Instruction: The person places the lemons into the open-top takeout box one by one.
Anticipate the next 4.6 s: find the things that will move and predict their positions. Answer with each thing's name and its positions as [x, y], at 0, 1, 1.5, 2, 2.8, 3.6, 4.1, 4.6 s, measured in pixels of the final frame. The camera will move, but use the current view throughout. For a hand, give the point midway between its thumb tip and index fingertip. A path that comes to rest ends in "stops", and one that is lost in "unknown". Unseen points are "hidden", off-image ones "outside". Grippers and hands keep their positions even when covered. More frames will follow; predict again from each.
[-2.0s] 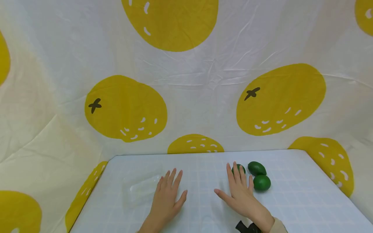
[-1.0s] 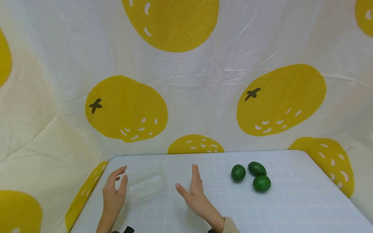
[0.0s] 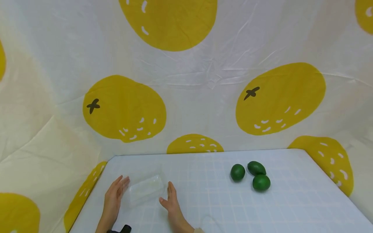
clear plastic takeout box: [145, 186] [151, 187] [161, 186] [171, 187] [188, 187] [200, 187] [203, 184] [205, 185]
left hand: [117, 179] [128, 182] [137, 183] [148, 184] [168, 191] [185, 199] [191, 199] [191, 200]
right hand: [164, 190] [169, 194] [180, 192] [191, 191] [210, 185] [214, 180] [215, 176] [215, 175]

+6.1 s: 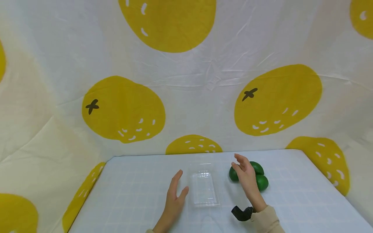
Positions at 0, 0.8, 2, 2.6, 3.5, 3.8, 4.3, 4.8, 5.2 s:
green lemon: [235, 173] [235, 171] [231, 173] [230, 174] [230, 175] [231, 175] [232, 171] [224, 164] [205, 165]
left hand: [184, 181] [191, 186] stops
right hand: [234, 160] [230, 170] [229, 173] [229, 174] [228, 174] [229, 174] [230, 169] [222, 162] [203, 163]

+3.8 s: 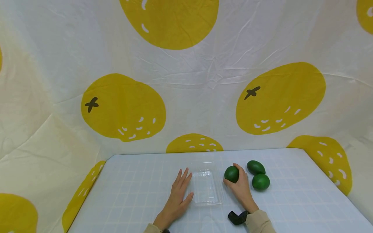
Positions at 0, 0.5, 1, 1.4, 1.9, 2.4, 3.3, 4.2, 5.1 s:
green lemon: [232, 174] [233, 170] [225, 163] [207, 165] [201, 173] [199, 172] [199, 175] stops
right hand: [230, 173] [231, 169] [223, 161] [204, 163] [198, 172] [199, 173] [198, 176] [198, 175] [240, 162]

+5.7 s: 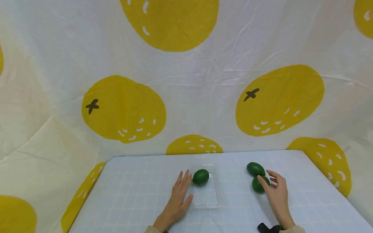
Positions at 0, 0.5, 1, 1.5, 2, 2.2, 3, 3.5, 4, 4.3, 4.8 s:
green lemon: [261, 184] [261, 184] [260, 184] [256, 184] [251, 185] [247, 183] [225, 171] [212, 178] [211, 182] [211, 185] [210, 187]
right hand: [264, 174] [259, 180] [257, 182] [254, 184] [249, 184] [245, 181] [222, 171] [208, 180] [207, 183] [206, 187] [206, 188]

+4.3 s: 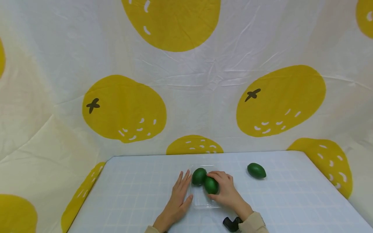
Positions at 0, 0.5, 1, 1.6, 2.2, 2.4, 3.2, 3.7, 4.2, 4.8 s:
green lemon: [256, 170] [256, 170] [256, 170] [256, 170] [256, 170] [256, 170] [255, 170] [256, 173] [255, 172] [245, 167]
right hand: [207, 187] [206, 188] [205, 187] [211, 180] [233, 168] [239, 167] [259, 175] [255, 175] [253, 173] [242, 169]

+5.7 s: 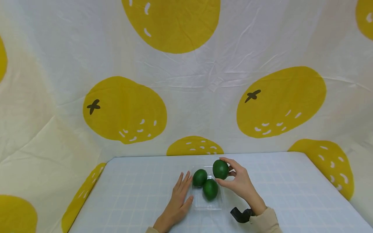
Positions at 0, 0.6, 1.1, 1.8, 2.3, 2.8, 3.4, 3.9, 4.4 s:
green lemon: [220, 170] [205, 184] [199, 192] stops
right hand: [218, 171] [202, 186] [197, 196] [196, 197] [196, 197] [195, 194] [196, 196] stops

